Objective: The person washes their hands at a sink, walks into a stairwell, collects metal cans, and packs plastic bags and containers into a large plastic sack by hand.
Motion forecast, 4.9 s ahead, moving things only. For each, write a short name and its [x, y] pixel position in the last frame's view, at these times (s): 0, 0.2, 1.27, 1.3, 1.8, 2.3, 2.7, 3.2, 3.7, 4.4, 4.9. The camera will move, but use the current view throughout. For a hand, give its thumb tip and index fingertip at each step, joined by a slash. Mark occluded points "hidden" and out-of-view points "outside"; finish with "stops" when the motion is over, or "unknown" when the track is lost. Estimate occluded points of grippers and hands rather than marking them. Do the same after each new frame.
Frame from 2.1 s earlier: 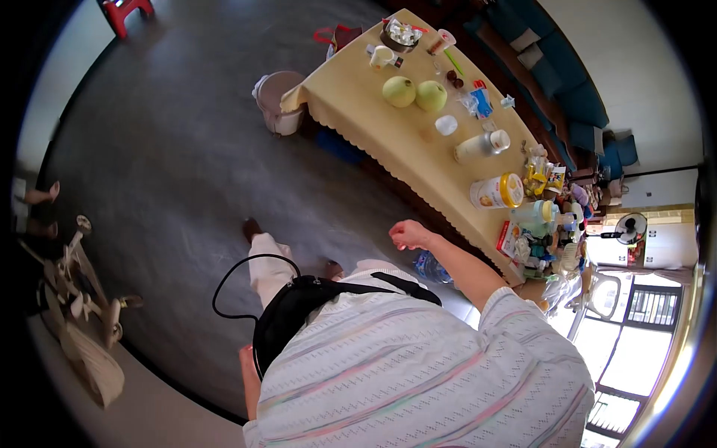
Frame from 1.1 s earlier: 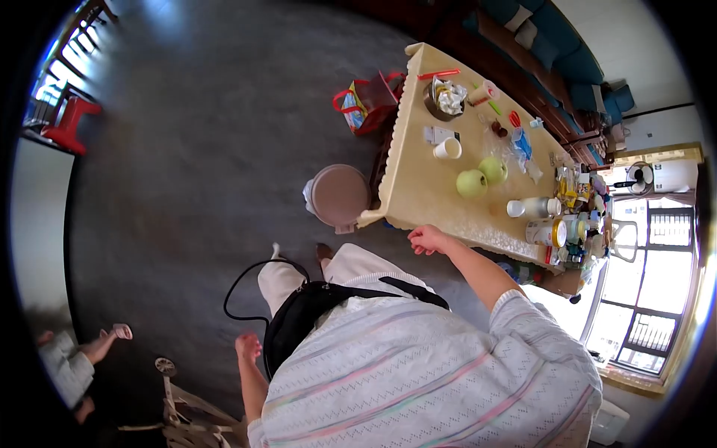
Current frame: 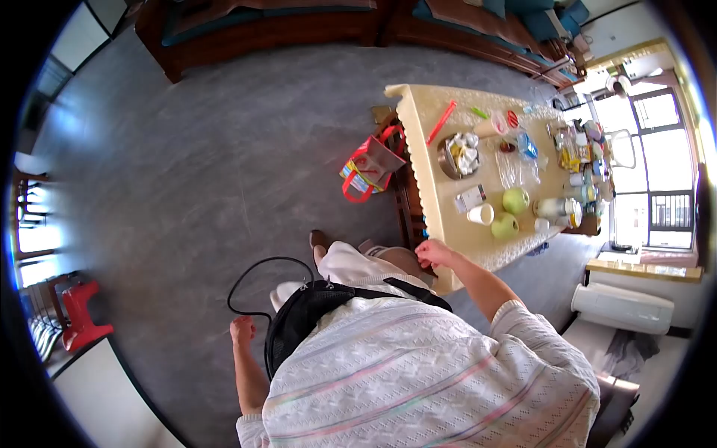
left hand: [250, 319]/[252, 320] [241, 303]/[244, 304] [139, 159]/[141, 160] [139, 160]/[142, 161] [112, 153]/[113, 153] [71, 129]/[73, 131] [73, 118]/[74, 118] [61, 102]/[61, 102] [65, 88]/[64, 91] [75, 59]/[75, 60] [99, 15]/[98, 17]
right hand: [418, 255]/[416, 254] [403, 219]/[401, 218] [267, 77]/[271, 80] [264, 71]/[268, 74] [169, 32]/[173, 35] [127, 41]/[130, 44] [115, 25]/[118, 26] [107, 26]/[108, 26] [109, 17]/[111, 15] outside outside

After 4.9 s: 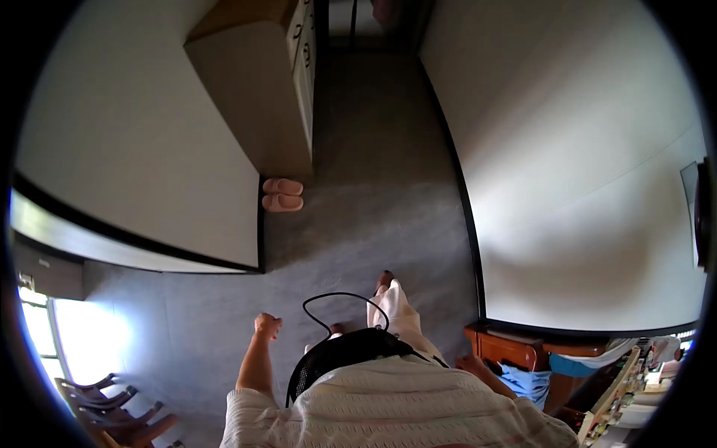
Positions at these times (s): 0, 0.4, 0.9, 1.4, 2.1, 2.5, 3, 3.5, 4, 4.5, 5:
gray mesh door curtain: [364, 20] [364, 20] [364, 20] [364, 20] [364, 20] [364, 20] outside outside outside outside outside
left hand: [279, 318]/[279, 327] [322, 290]/[317, 303] [322, 223]/[314, 227] [343, 145]/[340, 150] [332, 96]/[331, 99] [337, 51]/[338, 54] [356, 41]/[357, 42] [334, 11]/[333, 14] outside outside outside
right hand: [454, 361]/[458, 368] [490, 253]/[490, 261] [485, 134]/[478, 135] [477, 120]/[476, 124] [429, 48]/[428, 52] [429, 39]/[428, 40] outside outside outside outside outside

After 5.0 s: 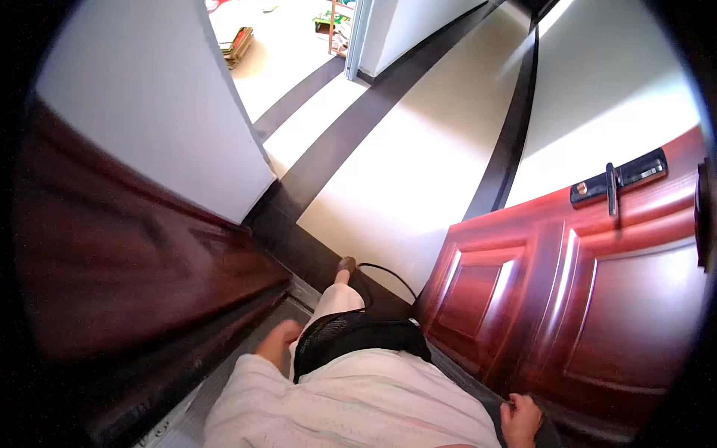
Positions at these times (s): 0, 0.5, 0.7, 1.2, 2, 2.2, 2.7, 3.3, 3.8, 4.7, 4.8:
left hand: [306, 335]/[305, 338] [301, 254]/[300, 258] [296, 228]/[297, 230] [303, 180]/[305, 181] [262, 69]/[263, 72] [264, 54]/[264, 58] [243, 48]/[242, 51] [245, 10]/[244, 13] outside outside outside
right hand: [509, 405]/[515, 397] [501, 325]/[504, 322] [494, 283]/[494, 282] [479, 155]/[476, 158] [396, 57]/[398, 63] [373, 24]/[374, 27] outside/[330, 3] outside outside outside outside

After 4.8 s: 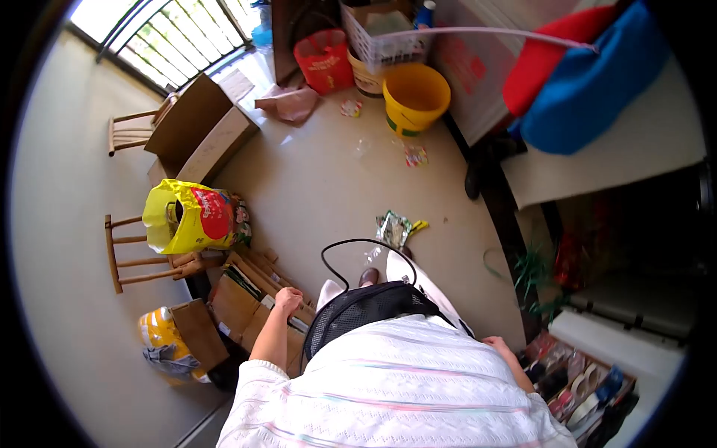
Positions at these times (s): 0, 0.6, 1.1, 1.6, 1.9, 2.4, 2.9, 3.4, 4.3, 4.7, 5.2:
gray cloth rag: [169, 360] [169, 360] [169, 360] [169, 360] [169, 360] [169, 360] [169, 360] [169, 360] [173, 363] [176, 366] [167, 383]
left hand: [302, 299]/[303, 297] [307, 300]/[309, 299] [240, 242]/[243, 242] [232, 176]/[235, 176] [236, 139]/[238, 140] [213, 123]/[217, 125] [260, 209]/[262, 210] [302, 250]/[303, 249] [278, 157]/[281, 157] [277, 153]/[279, 153] [302, 210]/[306, 212]
right hand: [483, 343]/[481, 342] [497, 266]/[495, 263] [411, 204]/[414, 206] [384, 144]/[386, 148] [367, 65]/[369, 70] [367, 89]/[370, 95] [299, 41]/[303, 45] [201, 133]/[204, 132] [165, 340]/[167, 353] [163, 353]/[164, 356] [149, 399]/[152, 399]

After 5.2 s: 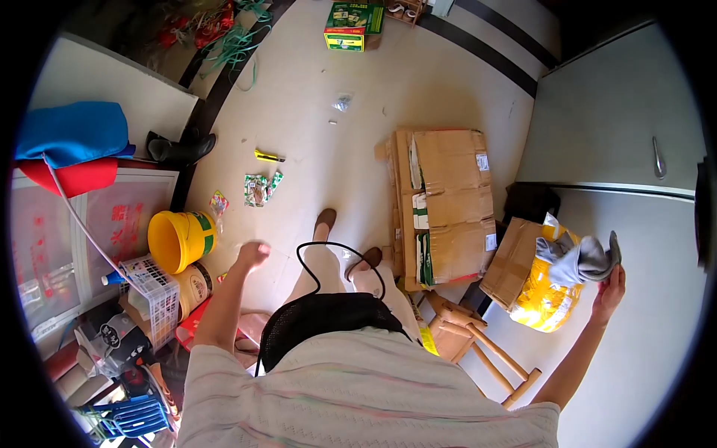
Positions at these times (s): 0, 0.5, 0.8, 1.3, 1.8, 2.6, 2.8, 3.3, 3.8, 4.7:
gray cloth rag: [583, 260] [447, 151] [397, 124] [389, 98] [404, 54] [357, 66] stops
left hand: [266, 254]/[268, 250] [383, 142]/[390, 123] [310, 32]/[333, 48] [332, 48]/[333, 50] outside [251, 88]/[249, 93] [237, 123]/[239, 126] [289, 179]/[292, 181] [245, 153]/[248, 156] [272, 177]/[275, 178]
right hand: [617, 267]/[614, 264] [512, 26]/[489, 20] [347, 63]/[338, 73] [363, 14]/[361, 25] outside [409, 53]/[411, 53] [407, 39]/[413, 44] outside outside outside

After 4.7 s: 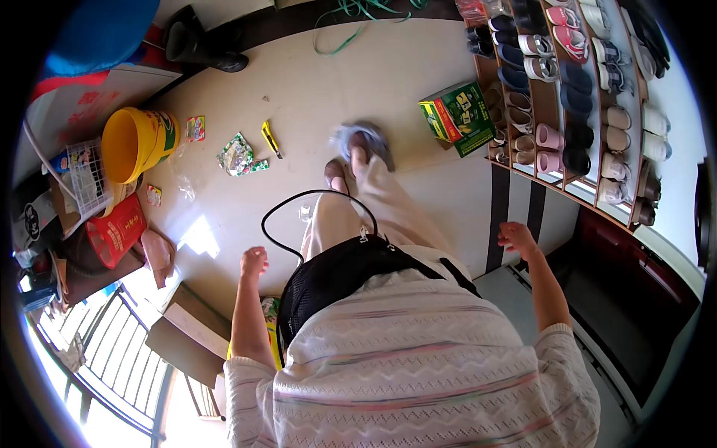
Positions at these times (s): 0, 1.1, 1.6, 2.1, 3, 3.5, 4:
left hand: [265, 253]/[265, 250] [279, 266]/[280, 262] [266, 260]/[266, 256] [285, 280]/[286, 277] [259, 231]/[264, 232] [321, 63]/[322, 64] outside/[313, 2]
right hand: [504, 229]/[500, 227] [510, 189]/[506, 187] [498, 192]/[495, 189] [494, 141]/[491, 136] [503, 154]/[500, 156] [552, 80]/[548, 83] [536, 19]/[533, 22]

